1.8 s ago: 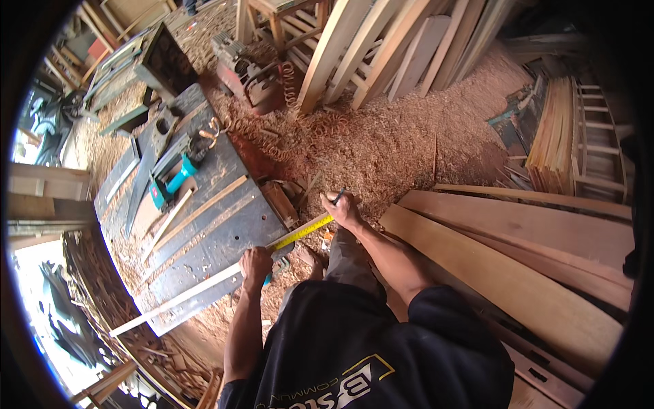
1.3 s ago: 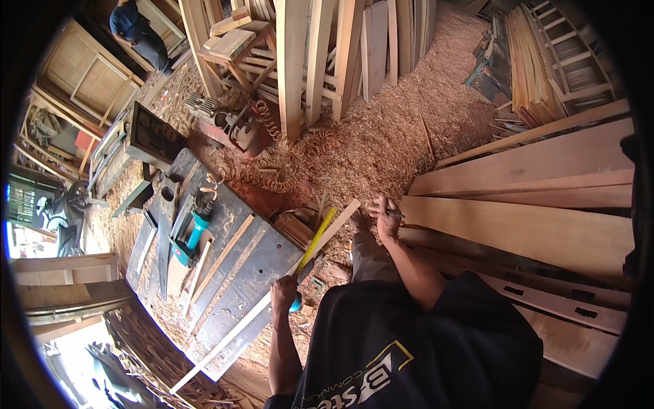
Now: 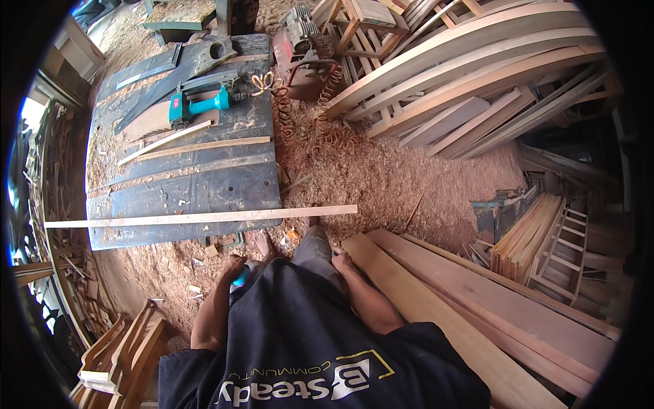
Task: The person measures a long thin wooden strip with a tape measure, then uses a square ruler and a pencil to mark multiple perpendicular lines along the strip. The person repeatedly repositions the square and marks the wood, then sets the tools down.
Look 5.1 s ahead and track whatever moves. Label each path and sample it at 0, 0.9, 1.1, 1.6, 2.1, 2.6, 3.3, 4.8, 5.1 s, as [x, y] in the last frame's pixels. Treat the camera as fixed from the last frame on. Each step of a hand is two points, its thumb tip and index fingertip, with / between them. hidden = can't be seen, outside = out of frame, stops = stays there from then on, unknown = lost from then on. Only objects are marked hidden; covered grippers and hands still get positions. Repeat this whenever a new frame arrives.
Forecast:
teal tape measure: [240, 277] [238, 269] [252, 269] [263, 269] [273, 268] hidden hidden hidden hidden
dark pencil: hidden [334, 234] [331, 240] [322, 244] [323, 244] [324, 244] [324, 245] [326, 245] [318, 254]
left hand: [245, 265]/[242, 264] [249, 249]/[249, 242] [262, 239]/[255, 214] [270, 240]/[264, 209] [280, 243]/[269, 209] [280, 244]/[269, 210] [280, 246]/[269, 211] [289, 253]/[292, 226] [276, 263]/[282, 264]
right hand: [331, 253]/[330, 248] [332, 230]/[347, 204] [328, 230]/[344, 203] [321, 237]/[329, 210] [319, 237]/[330, 210] [319, 239]/[331, 211] [320, 239]/[332, 211] [321, 234]/[327, 212] [315, 247]/[311, 244]

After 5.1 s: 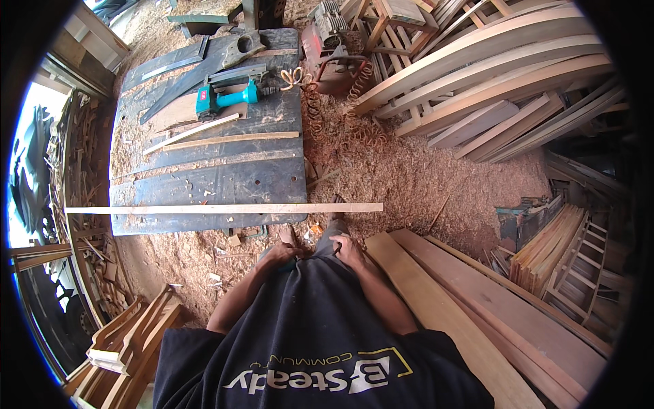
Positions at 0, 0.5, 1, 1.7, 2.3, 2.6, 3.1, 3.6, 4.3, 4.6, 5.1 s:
left hand: [295, 255]/[301, 256] [299, 256]/[294, 255] [298, 258]/[290, 257] [295, 254]/[287, 260] [296, 249]/[282, 256] [295, 252]/[282, 256] [293, 254]/[284, 255] [296, 257]/[288, 252] [290, 254]/[283, 254] [288, 253]/[276, 250] [287, 254]/[276, 252]

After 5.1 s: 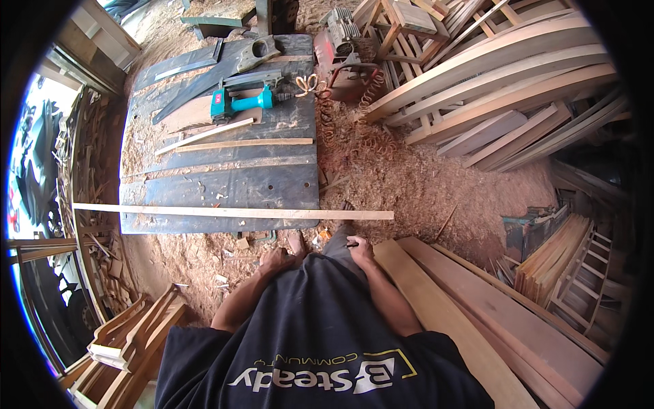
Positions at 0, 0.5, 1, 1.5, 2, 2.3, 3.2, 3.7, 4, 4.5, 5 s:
teal tape measure: hidden [288, 254] [269, 248] [313, 243] [318, 253] [299, 252] [249, 273] [246, 272] [253, 273] [261, 273] [267, 266]
dark pencil: [353, 244] [353, 244] [408, 236] [378, 241] [338, 246] [325, 248] [357, 236] [356, 233] [318, 241] [302, 254] [304, 253]
left hand: [297, 259]/[285, 257] [298, 256]/[287, 250] [276, 250]/[280, 243] [319, 248]/[311, 223] [329, 253]/[320, 237] [306, 258]/[306, 249] [277, 255]/[268, 258] [274, 253]/[265, 259] [281, 252]/[270, 259] [287, 256]/[280, 253] [289, 254]/[285, 252]
right hand: [348, 244]/[347, 238] [349, 242]/[347, 236] [405, 221]/[399, 221] [331, 224]/[329, 223] [323, 250]/[326, 246] [308, 249]/[316, 246] [343, 223]/[345, 231] [343, 220]/[346, 228] [304, 232]/[312, 237] [287, 248]/[295, 245] [289, 246]/[299, 244]

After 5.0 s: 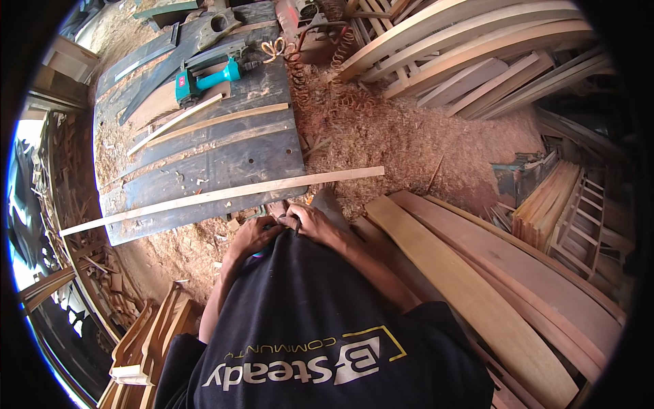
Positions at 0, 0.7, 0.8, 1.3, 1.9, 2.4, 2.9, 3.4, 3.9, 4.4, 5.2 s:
long thin wooden strip: [227, 193] [227, 193] [227, 193] [227, 193] [227, 193] [227, 193] [227, 193] [227, 193] [221, 195] [221, 193] [203, 197]
teal tape measure: [262, 244] [251, 250] [251, 249] [253, 252] [256, 252] [258, 249] [270, 234] [266, 230] [246, 216] [238, 206] [185, 161]
dark pencil: [297, 224] [369, 192] [373, 191] [370, 197] [367, 200] [365, 202] [365, 201] [371, 197] [391, 171] stops
left hand: [282, 228]/[277, 227] [273, 226]/[266, 229] [271, 226]/[264, 229] [269, 225]/[270, 228] [274, 223]/[274, 225] [276, 223]/[272, 220] [283, 235]/[276, 225] [280, 233]/[267, 219] [256, 218]/[238, 188] [249, 207]/[235, 184] [203, 154]/[193, 136]
right hand: [281, 219]/[290, 215] [363, 184]/[372, 166] [370, 186]/[380, 165] [365, 193]/[379, 173] [364, 193]/[376, 174] [361, 194]/[374, 175] [360, 195]/[374, 174] [366, 189]/[377, 177] [380, 163]/[379, 166] [381, 159]/[379, 164] [386, 161]/[393, 160]

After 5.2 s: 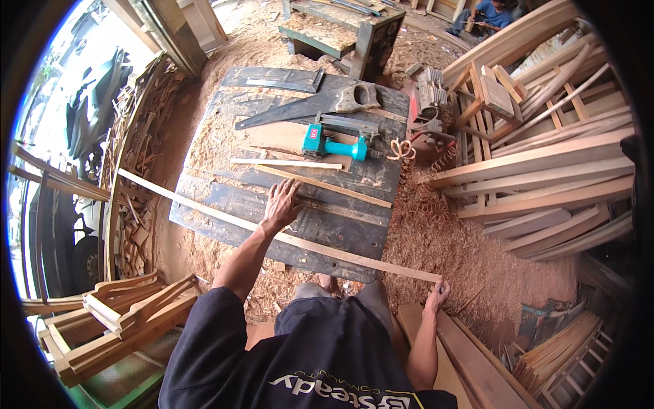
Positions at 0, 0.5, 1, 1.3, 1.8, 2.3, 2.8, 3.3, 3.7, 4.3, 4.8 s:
long thin wooden strip: [276, 235] [285, 225] [287, 227] [283, 235] [284, 237] [283, 239] [296, 239] [313, 233] [315, 232] stops
metal square ruler: [289, 85] [289, 85] [289, 85] [289, 85] [285, 88] [324, 51] [439, 248] [412, 257] [417, 259] [425, 258] [424, 259]
dark pencil: [441, 289] [445, 260] [448, 222] hidden hidden hidden hidden hidden [427, 289] [418, 293] [447, 284]
left hand: [300, 204]/[299, 184] [318, 239]/[317, 225] [347, 206]/[343, 205] [345, 206]/[341, 203] [346, 209]/[342, 205] [342, 210]/[339, 205] [340, 206]/[336, 205] [393, 255]/[389, 243] [398, 246]/[392, 237] [409, 244]/[412, 229] [410, 243]/[411, 229]
right hand: [440, 280]/[445, 280] [441, 251]/[433, 252] [435, 213]/[436, 223] [364, 116]/[363, 110] [316, 88]/[315, 89] [346, 77]/[340, 70] [430, 245]/[428, 246] [398, 250]/[395, 252] [419, 273]/[423, 268] [414, 279]/[409, 282] [439, 264]/[437, 263]

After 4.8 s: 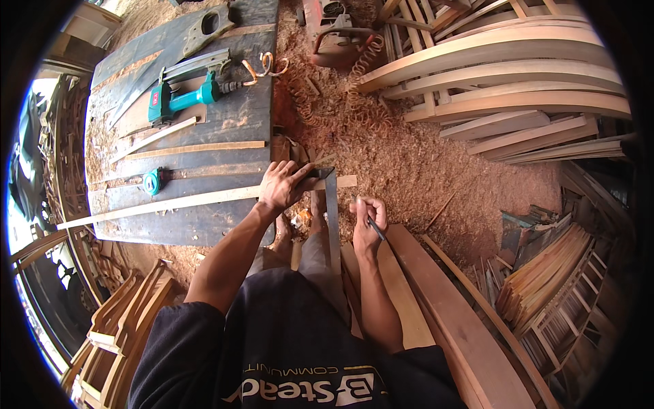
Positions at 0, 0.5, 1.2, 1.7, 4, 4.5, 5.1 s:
dark pencil: [375, 227] [360, 196] [380, 212] [357, 205] [364, 208] [359, 204] [353, 206]
left hand: [313, 182]/[311, 163] [312, 182]/[312, 163] [302, 187]/[301, 162] [302, 182]/[305, 162] [298, 198]/[323, 173] stops
right hand: [359, 202]/[356, 200] [353, 189]/[353, 183] [375, 201]/[374, 194] [349, 198]/[348, 191] [362, 204]/[362, 196] [354, 201]/[354, 194] [347, 201]/[348, 192]

